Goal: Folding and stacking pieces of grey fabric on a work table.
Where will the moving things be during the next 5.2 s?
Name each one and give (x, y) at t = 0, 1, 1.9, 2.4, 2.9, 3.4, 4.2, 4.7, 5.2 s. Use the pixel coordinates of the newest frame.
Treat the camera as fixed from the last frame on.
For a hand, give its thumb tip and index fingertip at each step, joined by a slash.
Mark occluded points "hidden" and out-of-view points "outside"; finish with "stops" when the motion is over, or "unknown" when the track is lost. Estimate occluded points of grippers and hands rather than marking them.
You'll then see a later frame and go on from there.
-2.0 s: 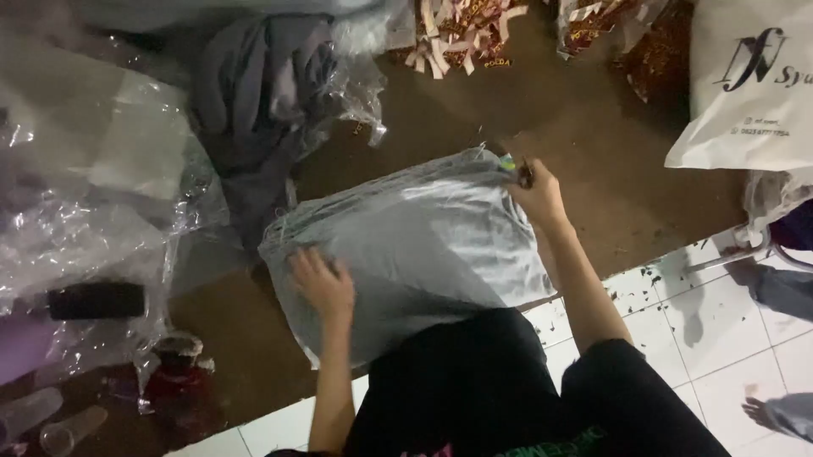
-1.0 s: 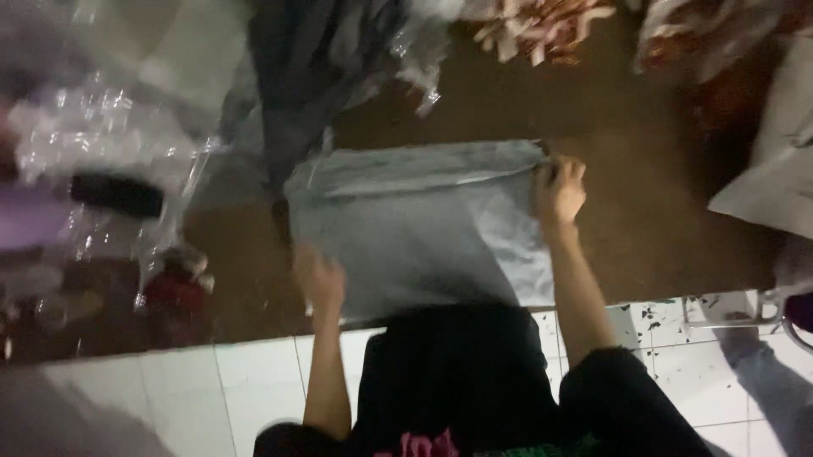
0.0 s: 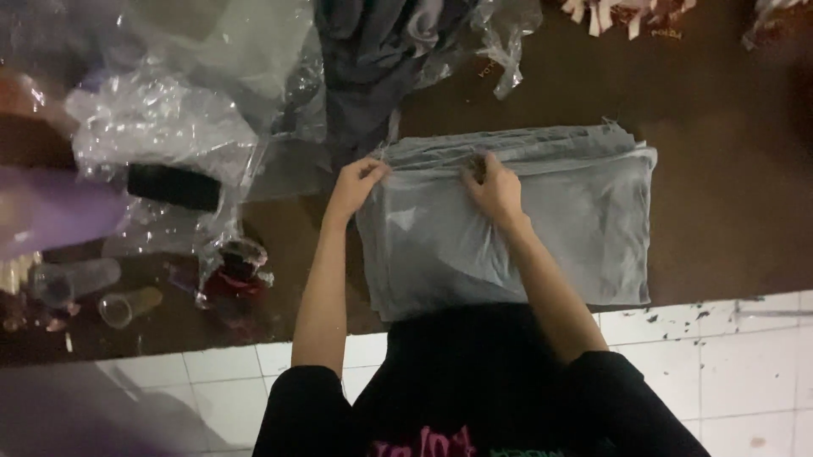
small dark thread snips: (479, 168) (412, 188) (397, 192) (437, 198) (416, 218) (419, 218) (428, 209) (429, 211) (414, 219)
left hand: (384, 170)/(390, 168) (379, 173)/(383, 171) (384, 168)/(386, 171) (387, 202)/(391, 199) (394, 213)/(396, 209) (394, 213)/(397, 212) (389, 217)/(391, 216) stops
right hand: (462, 174)/(478, 172) (405, 194)/(415, 193) (389, 196)/(406, 201) (426, 206)/(437, 202) (416, 229)/(421, 226) (412, 229)/(415, 223) (407, 215)/(411, 221) (412, 217)/(414, 220) (409, 227)/(413, 226)

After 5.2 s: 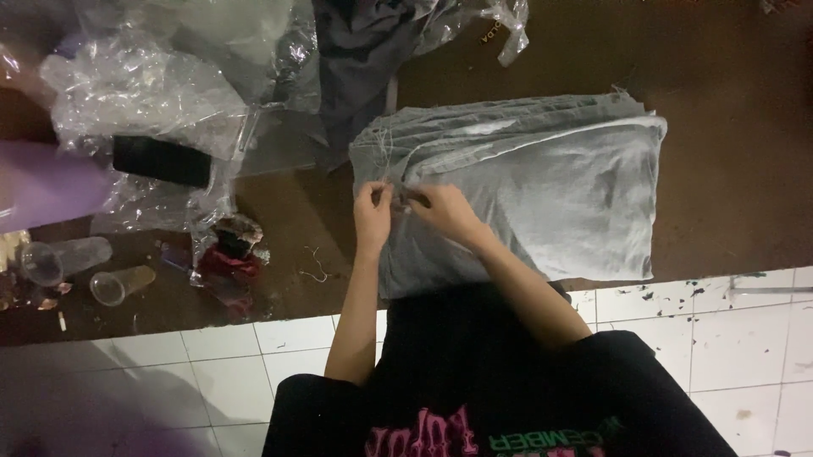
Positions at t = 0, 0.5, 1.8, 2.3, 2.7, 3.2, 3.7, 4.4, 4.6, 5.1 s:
small dark thread snips: (414, 196) (434, 180) (454, 191) (553, 178) (673, 128) (674, 116) (699, 117) (696, 221) (681, 158) (690, 143)
grey fabric piece: (521, 208) (521, 205) (513, 206) (515, 207) (506, 201) (502, 207) (513, 207) (504, 244) (511, 241) (511, 241)
left hand: (388, 187)/(387, 187) (396, 193)/(397, 192) (388, 151)/(377, 134) (399, 198)/(381, 173) (377, 160)/(357, 155) (375, 163)/(360, 154) (365, 166)/(358, 154) (377, 267)/(353, 256) (363, 195)/(357, 180) (360, 201)/(357, 194)
right hand: (409, 204)/(413, 202) (415, 191)/(420, 198) (440, 199)/(448, 189) (541, 183)/(543, 171) (657, 128)/(666, 148) (664, 130)/(670, 121) (667, 142)/(671, 134) (671, 232)/(667, 230) (670, 153)/(672, 165) (668, 141)/(673, 137)

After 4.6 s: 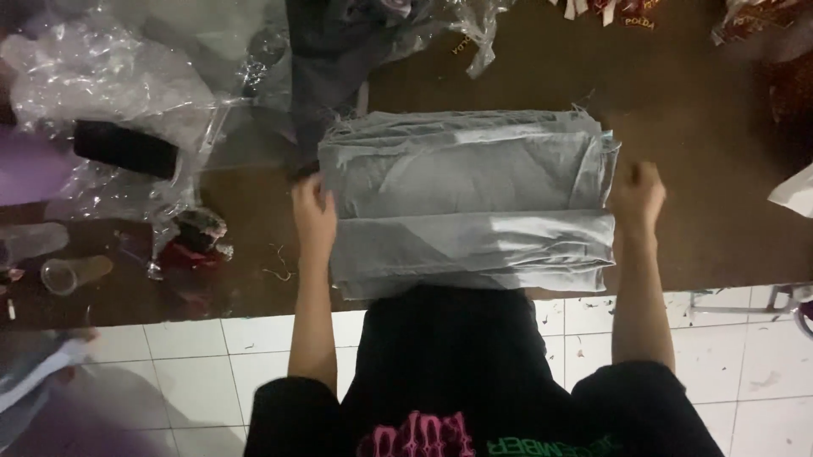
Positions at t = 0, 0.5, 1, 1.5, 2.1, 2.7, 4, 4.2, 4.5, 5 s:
small dark thread snips: (635, 174) (643, 160) (611, 180) (609, 183) (627, 190) (611, 193) (607, 188) (612, 190) (615, 193) (594, 171)
left hand: (328, 192)/(323, 176) (325, 198)/(323, 191) (340, 209)/(325, 200) (544, 196)/(531, 178) (572, 171)/(571, 172) (578, 187)/(570, 179) (572, 183)/(569, 177) (565, 178)/(563, 176) (562, 182)/(558, 182) (574, 176)/(570, 178)
right hand: (625, 169)/(627, 180) (623, 157)/(627, 153) (585, 176)/(599, 172) (589, 181)/(599, 178) (607, 188)/(607, 190) (588, 188)/(589, 199) (583, 189)/(588, 200) (591, 192)/(595, 200) (592, 202)/(614, 184) (581, 174)/(585, 175)

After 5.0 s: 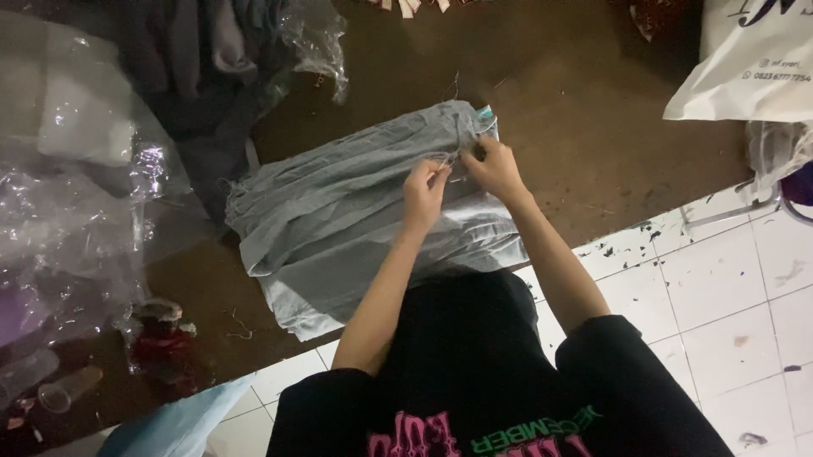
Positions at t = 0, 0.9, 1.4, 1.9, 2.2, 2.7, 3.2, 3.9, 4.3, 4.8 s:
small dark thread snips: (478, 150) (464, 165) (483, 151) (481, 148) (468, 164) (498, 150) (500, 133) (501, 183) (510, 165) (501, 139)
left hand: (448, 167)/(446, 169) (443, 155)/(439, 156) (442, 165)/(440, 164) (440, 158)/(440, 152) (435, 156)/(436, 149) (429, 155)/(434, 153) (466, 180)/(467, 168) (442, 203)/(443, 191) (335, 226)/(326, 216) (244, 263)/(242, 263)
right hand: (467, 157)/(473, 156) (462, 177)/(477, 177) (471, 161)/(476, 153) (474, 155)/(482, 140) (462, 178)/(476, 175) (477, 159)/(485, 149) (483, 136)/(491, 129) (497, 185)/(490, 180) (496, 165)/(497, 157) (482, 143)/(483, 149)

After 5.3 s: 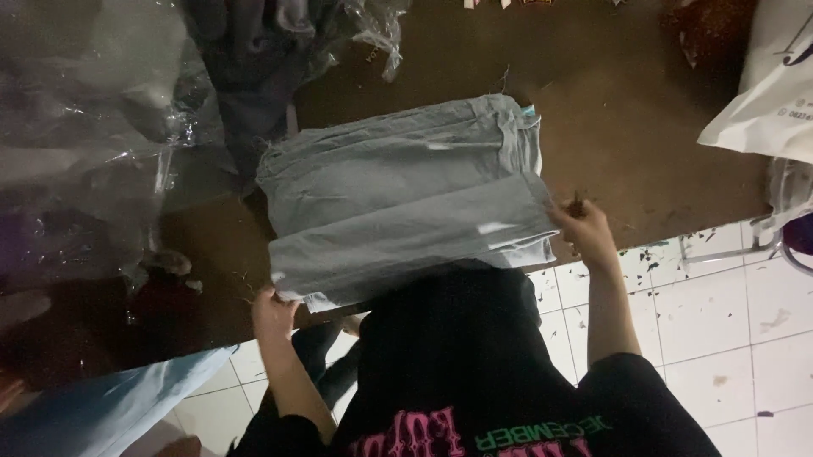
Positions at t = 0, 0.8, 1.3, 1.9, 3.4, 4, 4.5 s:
small dark thread snips: (577, 206) (536, 141) (537, 108) (546, 101) (593, 98) (589, 90) (480, 153)
grey fabric piece: (396, 182) (400, 176) (400, 168) (397, 168) (461, 215) stops
left hand: (269, 286)/(271, 282) (281, 219)/(264, 207) (269, 188)/(259, 179) (265, 180)/(256, 177) (322, 166)/(306, 163) (303, 150)/(307, 156) (310, 174)/(313, 169)
right hand: (547, 210)/(556, 212) (525, 142)/(532, 127) (525, 110)/(534, 105) (530, 93)/(534, 106) (572, 94)/(603, 74) (582, 100)/(584, 89) (480, 162)/(478, 153)

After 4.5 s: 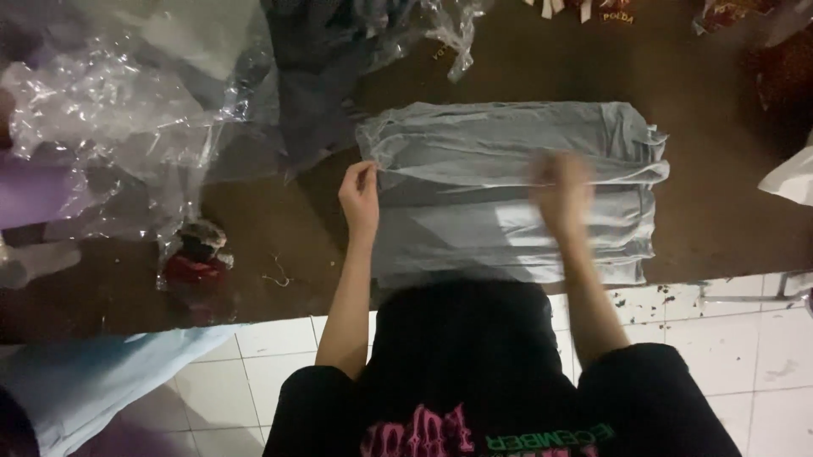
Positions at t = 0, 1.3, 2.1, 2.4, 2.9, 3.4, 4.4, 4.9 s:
small dark thread snips: (546, 171) (422, 162) (427, 173) (426, 172) (424, 178) (398, 182) (455, 160) (449, 172)
loose pale thread: hidden hidden hidden hidden hidden (382, 174) (270, 215) (285, 209)
left hand: (371, 167)/(374, 163) (368, 166)/(367, 166) (379, 165)/(377, 162) (373, 164)/(368, 163) (366, 166)/(366, 167) (373, 175)/(372, 180) (241, 229)/(238, 228) (393, 178)/(391, 174)
right hand: (544, 180)/(544, 171) (413, 176)/(425, 165) (426, 181)/(429, 177) (417, 180)/(426, 169) (414, 184)/(424, 178) (395, 193)/(405, 188) (443, 166)/(452, 162) (438, 178)/(442, 169)

